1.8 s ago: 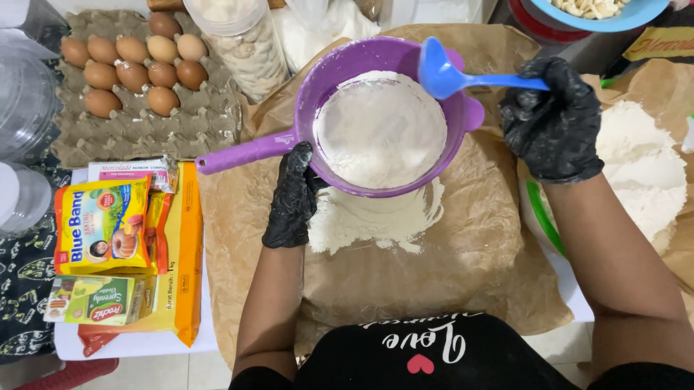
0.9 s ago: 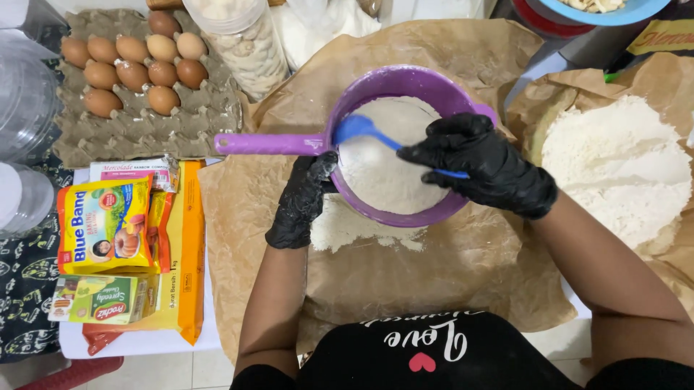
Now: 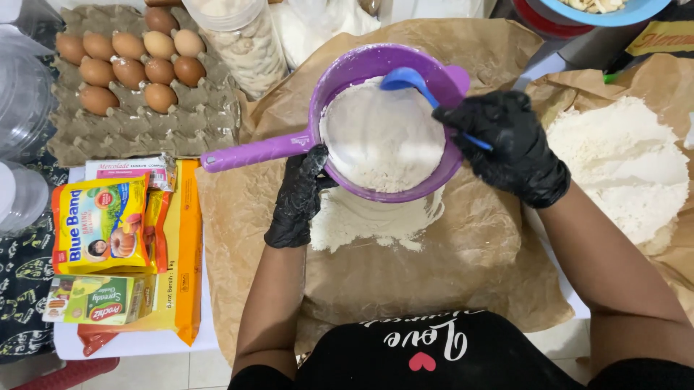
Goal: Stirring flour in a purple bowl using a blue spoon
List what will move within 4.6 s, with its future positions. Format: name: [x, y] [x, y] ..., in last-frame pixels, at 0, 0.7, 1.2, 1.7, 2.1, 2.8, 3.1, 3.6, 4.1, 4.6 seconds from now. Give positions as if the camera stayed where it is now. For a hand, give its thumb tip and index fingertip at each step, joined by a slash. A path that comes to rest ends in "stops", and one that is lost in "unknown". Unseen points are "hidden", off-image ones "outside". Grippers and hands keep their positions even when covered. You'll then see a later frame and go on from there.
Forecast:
blue plastic spoon: [430, 100] [437, 105] [421, 160] [412, 129] [445, 93] [436, 113] [418, 118] [433, 112] [437, 104] [441, 114]
left hand: [325, 142]/[322, 140] [324, 141]/[323, 138] [341, 145]/[333, 142] [352, 149]/[343, 144] [323, 149]/[325, 134] [314, 139]/[315, 139] [317, 142]/[318, 140] [315, 142]/[315, 138] stops
right hand: [455, 150]/[443, 118] [452, 145]/[448, 130] [415, 182]/[415, 168] [431, 92]/[423, 107] [463, 107]/[456, 96] [474, 130]/[461, 111] [439, 128]/[436, 120] [454, 114]/[454, 107] [452, 124]/[449, 116] [471, 145]/[459, 114]

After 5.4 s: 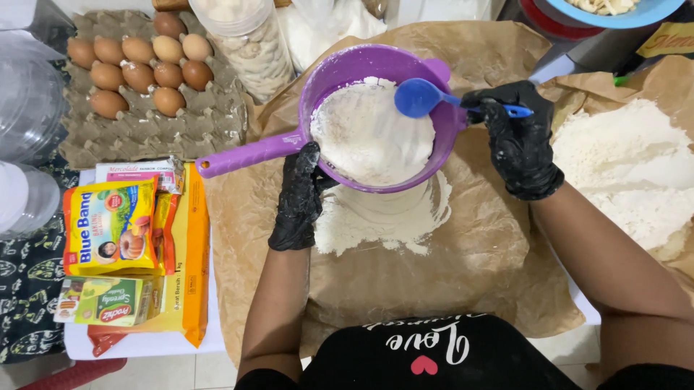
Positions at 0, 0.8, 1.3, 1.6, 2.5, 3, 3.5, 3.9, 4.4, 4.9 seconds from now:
purple sieve bowl with handle: [376, 118] [379, 121] [380, 122] [382, 123] [388, 130] [398, 118] [402, 138] [392, 129] [375, 111] [401, 125]
blue plastic spoon: [455, 102] [432, 127] [419, 150] [417, 154] [424, 122] [381, 148] [393, 126] [401, 149] [436, 149] [433, 127]
left hand: [312, 145]/[311, 143] [315, 143]/[314, 139] [315, 144]/[315, 142] [316, 147]/[315, 146] [325, 148]/[324, 142] [342, 153]/[335, 142] [346, 162]/[340, 153] [329, 151]/[329, 146] [332, 148]/[326, 145] [350, 159]/[342, 152]
right hand: [470, 106]/[472, 104] [457, 123]/[453, 115] [462, 140]/[447, 135] [445, 145]/[442, 142] [447, 141]/[444, 134] [412, 185]/[400, 169] [422, 168]/[414, 152] [426, 168]/[415, 156] [443, 159]/[439, 150] [447, 126]/[444, 128]

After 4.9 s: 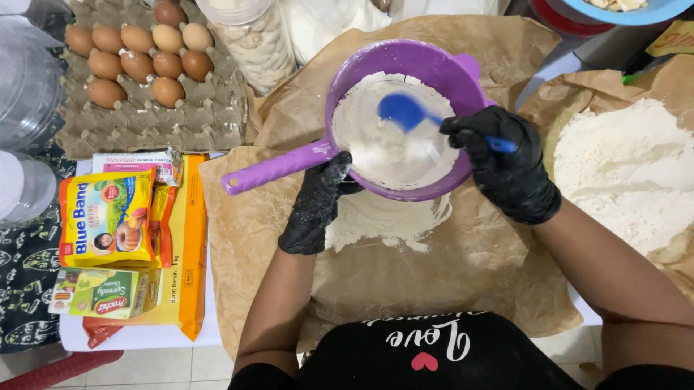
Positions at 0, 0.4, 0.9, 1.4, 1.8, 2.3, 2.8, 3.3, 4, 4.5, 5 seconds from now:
purple sieve bowl with handle: [404, 119] [394, 115] [389, 114] [396, 124] [394, 119] [387, 113] [384, 111] [384, 112] stops
blue plastic spoon: [438, 120] [442, 112] [434, 108] [396, 146] [407, 136] [439, 122] [454, 114] [452, 140] [460, 109] [446, 119] [417, 148]
left hand: [352, 153]/[344, 145] [341, 146]/[338, 138] [328, 140]/[330, 136] [332, 142]/[331, 138] [330, 143]/[329, 141] [324, 140]/[323, 141] [322, 136]/[322, 134] [320, 144]/[324, 131] [324, 138]/[323, 139] stops
right hand: [452, 120]/[449, 122] [465, 114]/[461, 111] [443, 136]/[436, 124] [441, 129]/[434, 113] [439, 151]/[429, 136] [465, 133]/[457, 129] [484, 105]/[476, 109] [500, 114]/[489, 132] [485, 115]/[486, 109] [456, 141]/[456, 128] [456, 141]/[451, 127]

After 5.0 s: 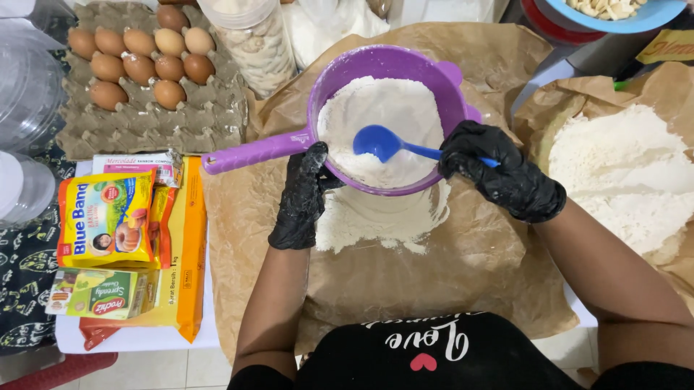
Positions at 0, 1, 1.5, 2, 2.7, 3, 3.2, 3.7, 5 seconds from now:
purple sieve bowl with handle: [386, 119] [397, 132] [406, 142] [400, 136] [397, 130] [394, 129] [395, 129] [397, 132] [408, 140]
blue plastic spoon: [416, 149] [416, 107] [389, 140] [443, 165] [436, 144] [425, 146] [436, 112] [413, 136] [415, 114]
left hand: [325, 141]/[324, 142] [333, 147]/[329, 142] [340, 153]/[336, 150] [334, 155]/[334, 136] [332, 147]/[329, 138] [332, 144]/[331, 141] [334, 144]/[331, 139] [337, 148]/[334, 146] [340, 154]/[335, 147]
right hand: [454, 143]/[450, 129] [433, 171]/[426, 149] [411, 179]/[406, 157] [483, 150]/[452, 154] [479, 121]/[464, 123] [448, 155]/[452, 137] [446, 142]/[447, 128] [435, 151]/[430, 137] [430, 159]/[421, 142]

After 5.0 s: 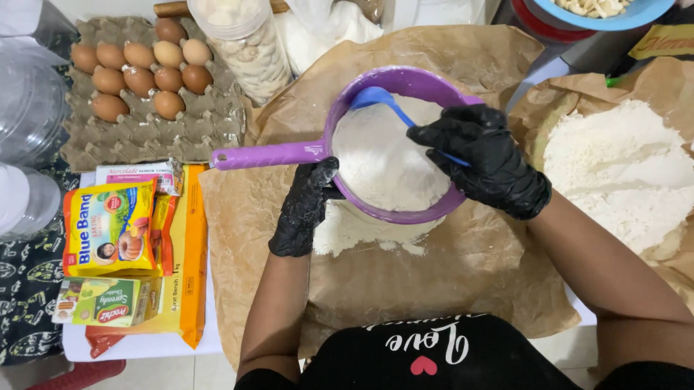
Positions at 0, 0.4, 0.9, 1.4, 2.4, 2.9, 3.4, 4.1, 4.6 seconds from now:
purple sieve bowl with handle: [401, 144] [386, 113] [380, 113] [380, 126] [392, 121] [388, 127] [397, 142] [388, 136] [388, 140]
blue plastic spoon: [404, 118] [430, 96] [431, 106] [431, 132] [454, 107] [418, 146] [393, 124] [423, 104] [421, 112]
left hand: [334, 159]/[330, 153] [317, 141]/[318, 141] [318, 139]/[318, 139] [319, 143]/[316, 139] [334, 151]/[327, 142] [325, 149]/[323, 143] [330, 156]/[328, 150] [320, 151]/[322, 147] [328, 149]/[324, 145]
right hand: [420, 162]/[411, 146] [444, 145]/[437, 120] [444, 156]/[439, 131] [441, 157]/[438, 149] [464, 120]/[461, 118] [434, 139]/[434, 132] [409, 162]/[404, 142] [446, 151]/[436, 127] [446, 157]/[436, 137]

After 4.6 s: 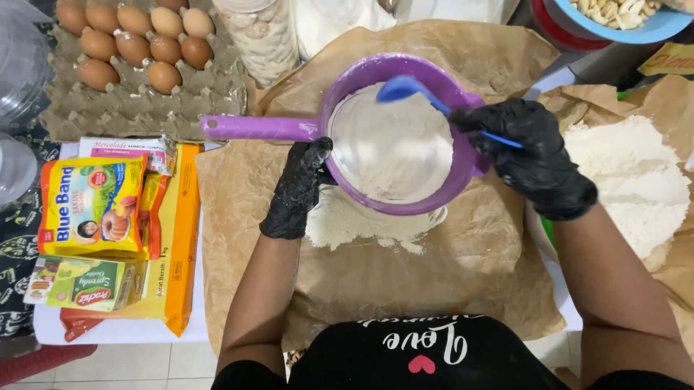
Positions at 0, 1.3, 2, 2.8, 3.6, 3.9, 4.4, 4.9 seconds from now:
purple sieve bowl with handle: [397, 133] [405, 124] [402, 126] [403, 130] [393, 125] [395, 118] stops
blue plastic spoon: [440, 106] [435, 144] [427, 157] [450, 114] [450, 140] [412, 169] [443, 124] [421, 153]
left hand: [334, 138]/[329, 133] [357, 146]/[347, 134] [329, 142]/[334, 128] [331, 141]/[328, 131] [310, 142]/[328, 134] [342, 147]/[333, 131] [331, 138]/[326, 130] [332, 140]/[328, 130]
right hand: [463, 155]/[453, 134] [462, 134]/[460, 142] [464, 149]/[463, 138] [456, 149]/[453, 146] [445, 185]/[449, 171] [439, 177]/[432, 174] [463, 143]/[461, 144] [453, 152]/[453, 139]

